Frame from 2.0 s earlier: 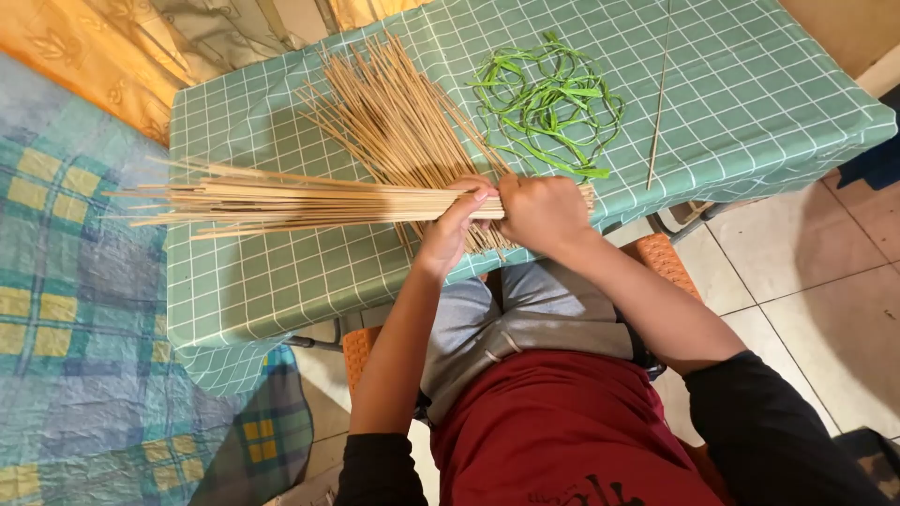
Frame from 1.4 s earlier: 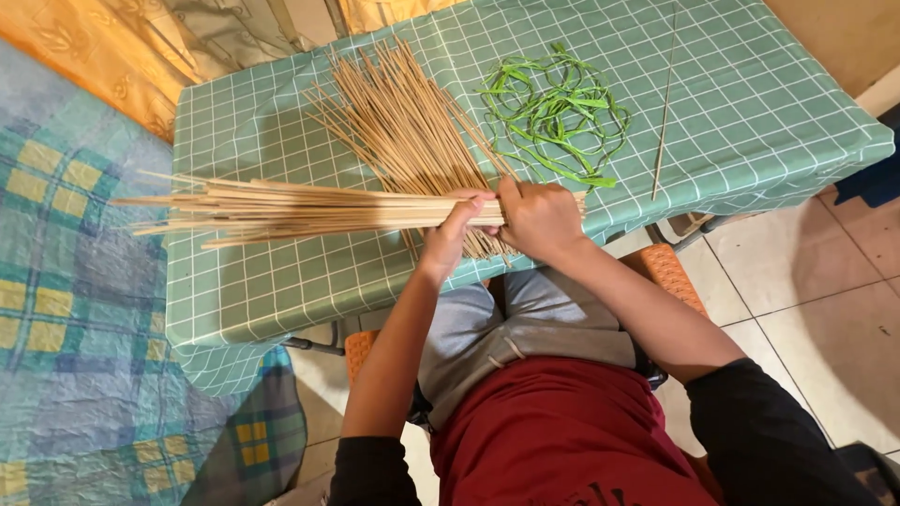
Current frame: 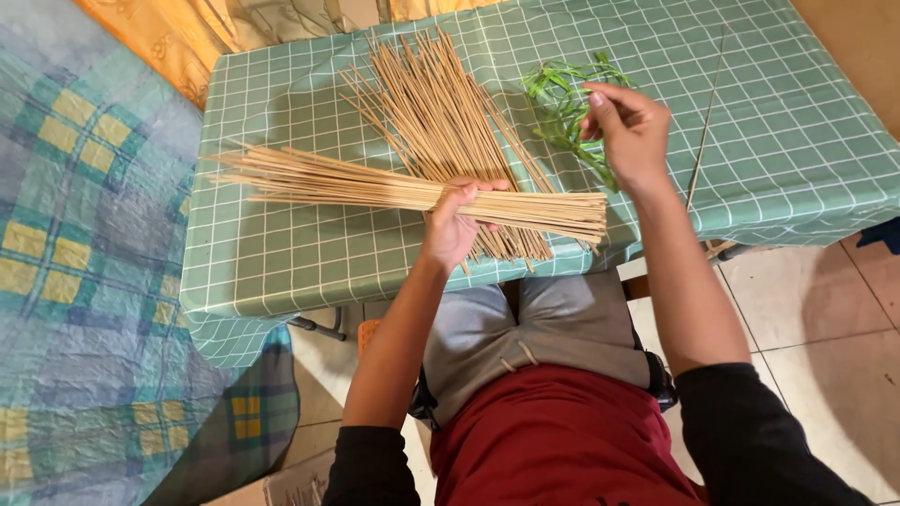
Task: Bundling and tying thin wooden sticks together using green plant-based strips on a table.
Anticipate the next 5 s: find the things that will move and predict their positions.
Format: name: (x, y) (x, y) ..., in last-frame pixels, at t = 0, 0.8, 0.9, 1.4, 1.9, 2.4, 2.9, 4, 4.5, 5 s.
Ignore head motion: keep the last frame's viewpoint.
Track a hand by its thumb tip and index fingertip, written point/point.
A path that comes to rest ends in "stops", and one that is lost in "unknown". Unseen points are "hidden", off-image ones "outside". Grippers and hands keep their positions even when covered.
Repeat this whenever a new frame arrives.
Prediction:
bundle of thin wooden sticks: (415, 194) (405, 170) (379, 175) (302, 194) (277, 208) (346, 168) (360, 163) (383, 149) (361, 163) (458, 186)
green tying strip: (584, 124) (564, 129) (559, 124) (603, 96) (615, 116) (522, 203) (515, 195) (532, 238) (572, 212) (529, 236)
left hand: (476, 191)/(487, 192) (492, 181)/(512, 183) (464, 177)/(478, 173) (373, 176)/(376, 175) (336, 182)/(337, 182) (456, 191)/(465, 192) (462, 185)/(472, 183) (479, 207)/(485, 211) (446, 186)/(459, 187) (504, 176)/(517, 175)
right hand: (593, 98)/(586, 85) (584, 110)/(552, 108) (611, 103)/(583, 79) (689, 66)/(692, 56) (823, 105)/(823, 73) (613, 129)/(595, 116) (523, 195)/(519, 193) (514, 205)/(501, 198) (610, 143)/(601, 143) (565, 175)/(554, 184)

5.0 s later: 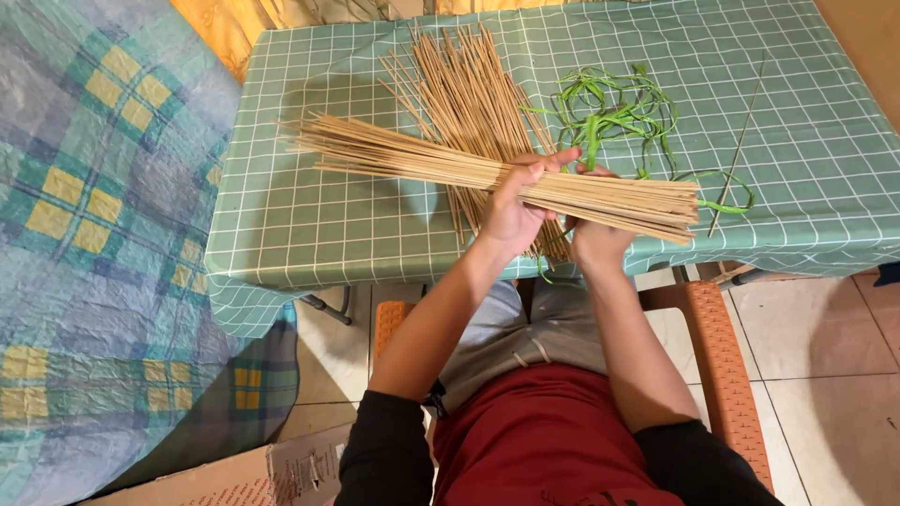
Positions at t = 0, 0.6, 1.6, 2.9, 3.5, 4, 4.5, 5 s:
bundle of thin wooden sticks: (495, 176) (458, 167) (425, 151) (417, 148) (453, 158) (434, 148) (438, 148) (426, 145)
green tying strip: (560, 232) (549, 192) (562, 209) (578, 214) (562, 218) (572, 224) (562, 228) (555, 225)
left hand: (542, 170)/(555, 171) (507, 150)/(518, 147) (531, 191)/(540, 192) (541, 183)/(551, 189) (526, 178)/(532, 182) (534, 182)/(549, 186) (523, 187)/(539, 189) (519, 185)/(526, 192)
right hand: (601, 175)/(589, 184) (556, 205)/(546, 206) (580, 187)/(599, 202) (605, 190)/(600, 194) (623, 153)/(601, 154) (614, 175)/(609, 183) (603, 192)/(607, 207) (598, 178)/(582, 189)

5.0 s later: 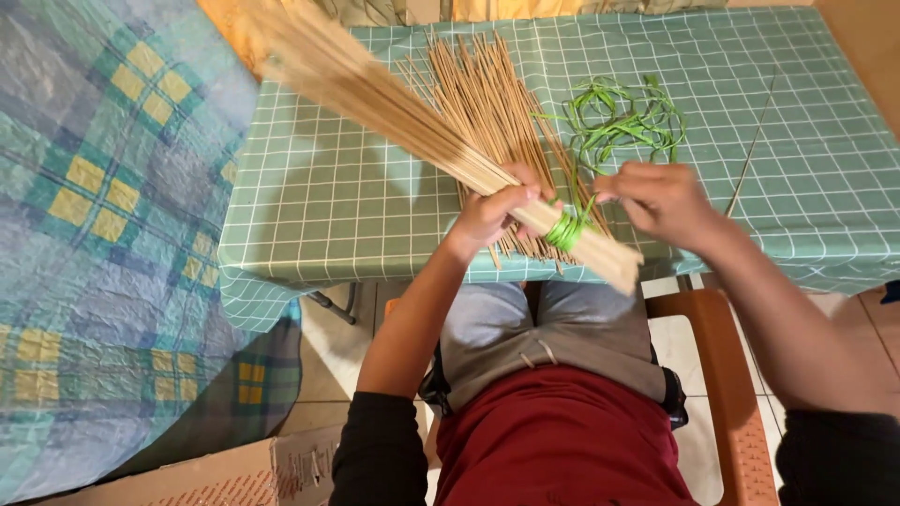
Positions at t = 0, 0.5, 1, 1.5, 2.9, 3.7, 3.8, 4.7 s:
bundle of thin wooden sticks: (443, 148) (386, 162) (411, 176) (413, 184) (394, 186) (403, 173) (399, 172) (395, 176)
green tying strip: (567, 231) (548, 176) (544, 205) (539, 215) (536, 217) (540, 225) (538, 225) (553, 233)
left hand: (533, 190)/(540, 197) (510, 154)/(518, 159) (535, 197)/(527, 168) (535, 201)/(524, 189) (534, 217)/(531, 201) (535, 209)/(537, 199) (535, 209)/(538, 198) (561, 229)/(564, 220)
right hand: (610, 186)/(594, 196) (578, 188)/(588, 198) (559, 181)/(572, 186) (544, 197)/(593, 173) (542, 204)/(560, 179) (549, 214)/(545, 205) (547, 212)/(543, 207) (560, 230)/(562, 221)

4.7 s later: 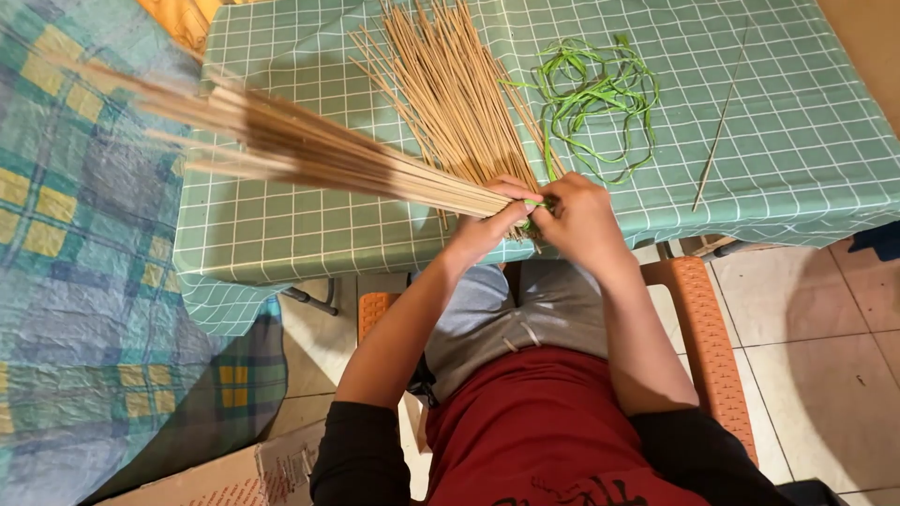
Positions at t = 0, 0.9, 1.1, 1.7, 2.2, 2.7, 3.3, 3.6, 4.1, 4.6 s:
bundle of thin wooden sticks: (354, 163) (352, 166) (348, 167) (354, 154) (351, 150) (349, 151) (350, 148) (349, 149) (358, 143) (350, 159)
right hand: (536, 208)/(538, 198) (537, 207)/(531, 192) (537, 204)/(536, 192) (531, 219)/(543, 217) (527, 223)/(531, 216) (528, 211)/(529, 212) (536, 210)/(530, 201) (533, 211)/(532, 204) (528, 215)/(533, 215) (526, 209)/(528, 214)

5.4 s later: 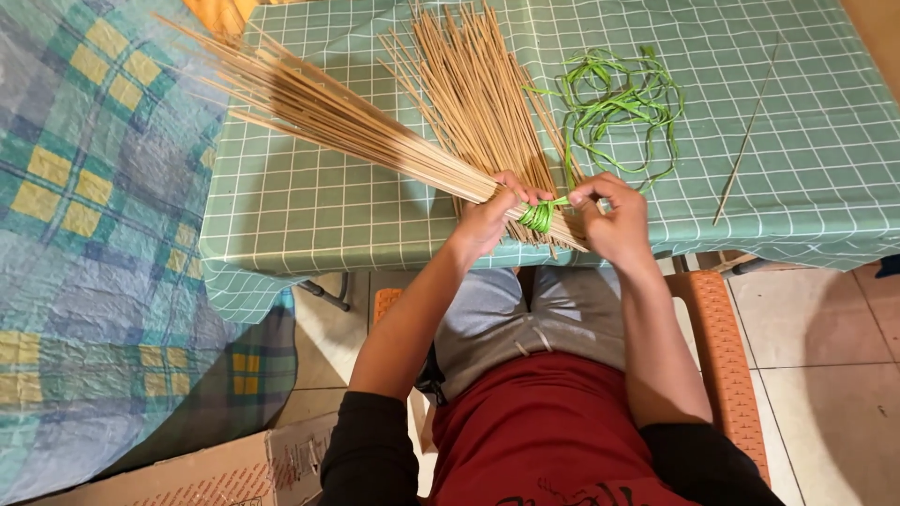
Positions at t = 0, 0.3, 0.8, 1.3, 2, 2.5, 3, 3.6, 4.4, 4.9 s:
bundle of thin wooden sticks: (387, 143) (358, 118) (398, 138) (409, 126) (478, 125) (599, 109) (645, 84) outside stops
green tying strip: (539, 216) (470, 192) (514, 210) (515, 215) (554, 242) (639, 227) (659, 234) (672, 157) stops
left hand: (522, 201)/(525, 205) (451, 151)/(449, 166) (494, 179)/(496, 184) (499, 184)/(499, 185) (557, 202)/(558, 188) (484, 173)/(480, 157) (445, 212)/(443, 217) (431, 255)/(422, 248) (467, 185)/(457, 169) (507, 132)/(497, 130)
right hand: (571, 194)/(571, 200) (736, 164)/(735, 172) (524, 216)/(527, 202) (541, 213)/(542, 217) (525, 235)/(540, 178) (618, 224)/(634, 178) (636, 234)/(658, 202) (621, 283)/(632, 250) (587, 241)/(599, 220) (614, 192)/(615, 187)

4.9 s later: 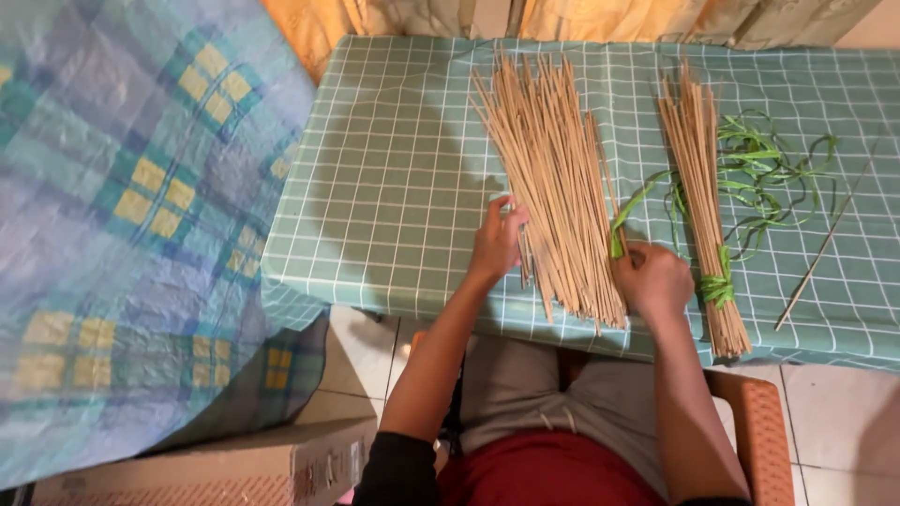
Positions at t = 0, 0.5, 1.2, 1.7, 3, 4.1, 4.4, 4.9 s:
single thin wooden stick: hidden hidden (514, 165) (516, 161) (513, 161) (504, 160) stops
single thin wooden stick: hidden hidden hidden hidden (562, 119) (527, 169) (507, 163) (501, 161)
left hand: (521, 207)/(512, 200) (497, 193)/(501, 190) (504, 188)/(516, 190) (525, 200)/(536, 206) (518, 192)/(526, 201) (514, 194)/(521, 197) (506, 193)/(512, 195) (498, 189)/(519, 192)
right hand: (623, 260)/(624, 254) (597, 229)/(609, 202) (550, 227)/(559, 193) (548, 226)/(548, 205) (600, 220)/(598, 216) (561, 247)/(559, 235) (534, 262)/(533, 254) (501, 288)/(507, 273)

